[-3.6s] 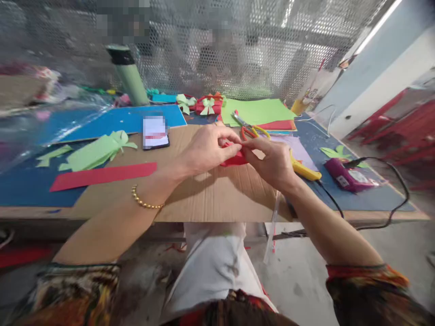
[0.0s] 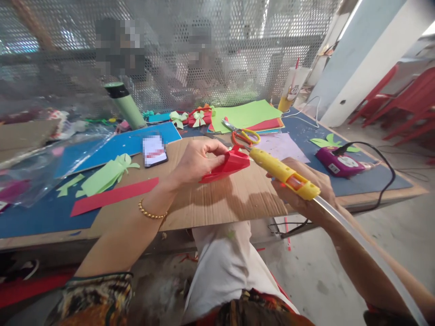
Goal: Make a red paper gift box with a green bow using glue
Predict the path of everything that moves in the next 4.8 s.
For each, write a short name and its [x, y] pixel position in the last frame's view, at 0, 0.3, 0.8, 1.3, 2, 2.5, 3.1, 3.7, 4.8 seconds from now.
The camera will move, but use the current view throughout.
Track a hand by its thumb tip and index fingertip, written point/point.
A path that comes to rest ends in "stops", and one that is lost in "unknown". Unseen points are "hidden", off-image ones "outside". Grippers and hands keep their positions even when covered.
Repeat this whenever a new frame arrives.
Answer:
yellow hot glue gun: [284, 174] [275, 175] [274, 176] [274, 175] [274, 175] [275, 176] [285, 177] [280, 159] [280, 159]
right hand: [272, 182]/[271, 179] [268, 180]/[265, 181] [272, 181]/[271, 182] [271, 179]/[276, 183] [271, 182]/[280, 183] [271, 183]/[282, 184] [280, 180]/[286, 183] [280, 154]/[278, 147] [230, 162]/[237, 162]

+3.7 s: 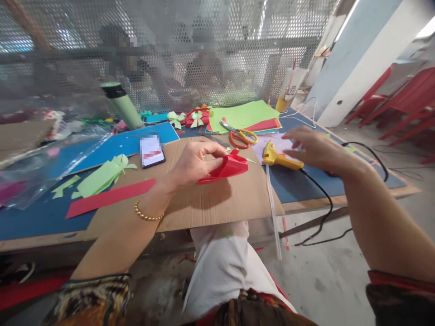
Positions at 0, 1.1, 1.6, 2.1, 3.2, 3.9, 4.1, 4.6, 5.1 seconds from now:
red folded paper box: [227, 167] [226, 171] [225, 173] [226, 176] [226, 175] [224, 173] stops
left hand: [227, 159]/[227, 161] [222, 160]/[227, 164] [224, 161]/[228, 166] [225, 165]/[227, 169] [224, 164]/[229, 168] [226, 160]/[227, 164] [225, 156]/[225, 162] [221, 167]/[221, 172] [222, 170]/[224, 174]
right hand: [277, 154]/[276, 147] [227, 163]/[234, 162] [231, 159]/[239, 163] [240, 160]/[247, 167] [240, 160]/[238, 166] [232, 169]/[229, 165] [230, 175]/[225, 161] [234, 177]/[230, 179] [239, 176]/[231, 180]

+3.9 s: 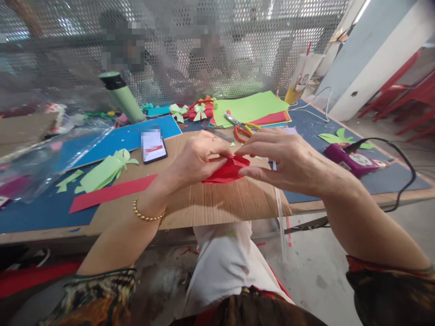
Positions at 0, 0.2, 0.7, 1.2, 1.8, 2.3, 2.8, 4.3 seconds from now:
red folded paper box: [228, 170] [226, 167] [228, 171] [227, 168] [226, 168] [224, 165] [222, 163] [218, 138]
left hand: [230, 156]/[231, 161] [229, 152]/[229, 159] [225, 163]/[224, 168] [226, 166]/[228, 171] [222, 167]/[229, 175] unknown
right hand: [237, 167]/[234, 163] [235, 173]/[230, 158] [238, 175]/[234, 177] [244, 173]/[235, 177] [241, 172]/[237, 177] [244, 160]/[231, 165] [219, 150]/[207, 151] [216, 130]/[222, 132]

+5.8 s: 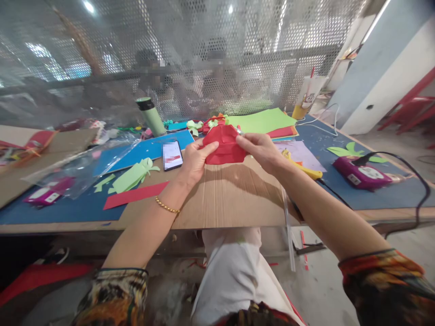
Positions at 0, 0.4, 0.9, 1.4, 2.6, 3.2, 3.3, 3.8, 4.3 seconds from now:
red folded paper box: [224, 146] [225, 147] [229, 153] [229, 160] [227, 159] stops
left hand: [224, 145]/[219, 142] [226, 147]/[220, 144] [230, 152]/[224, 148] [228, 154]/[221, 152] [219, 151]/[224, 142] [203, 132]/[210, 132] [209, 133]/[214, 134] [217, 151]/[222, 145] [211, 148]/[219, 144]
right hand: [231, 139]/[241, 151] [229, 144]/[241, 153] [233, 145]/[240, 148] [231, 150]/[233, 146] [235, 151]/[231, 145] [239, 147]/[232, 142] [238, 147]/[233, 142] [235, 148]/[233, 143] [237, 141]/[230, 144]

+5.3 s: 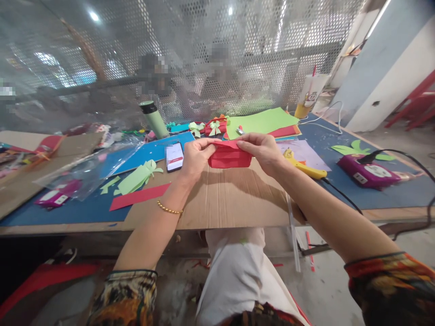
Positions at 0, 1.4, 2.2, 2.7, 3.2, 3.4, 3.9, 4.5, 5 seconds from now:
right hand: [231, 144]/[234, 144] [233, 136]/[239, 148] [231, 141]/[240, 148] [237, 133]/[247, 148] [238, 141]/[239, 138] [239, 142]/[241, 139] [241, 143]/[240, 140] [247, 146]/[237, 146] [232, 143]/[243, 158]

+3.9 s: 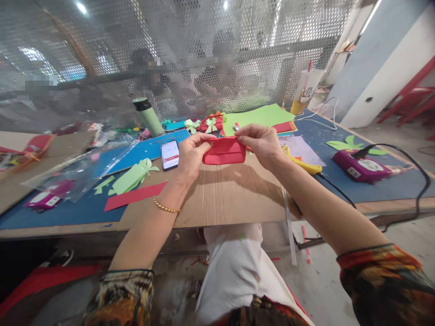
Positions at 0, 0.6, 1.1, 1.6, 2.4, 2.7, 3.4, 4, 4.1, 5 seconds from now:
red folded paper box: [224, 150] [223, 152] [227, 156] [227, 157] [227, 158] [226, 156] [231, 162] [230, 163] [228, 164] [230, 169]
left hand: [213, 144]/[215, 137] [209, 146]/[214, 142] [212, 148]/[220, 146] [213, 148]/[221, 149] [212, 148]/[220, 147] [211, 147]/[217, 145] unknown
right hand: [237, 140]/[236, 137] [244, 143]/[234, 143] [228, 140]/[240, 154] [227, 140]/[243, 154] [231, 132]/[240, 152] [227, 141]/[237, 153] [222, 146]/[236, 154] [223, 147]/[236, 155] [222, 149]/[236, 156] [219, 153]/[238, 159]

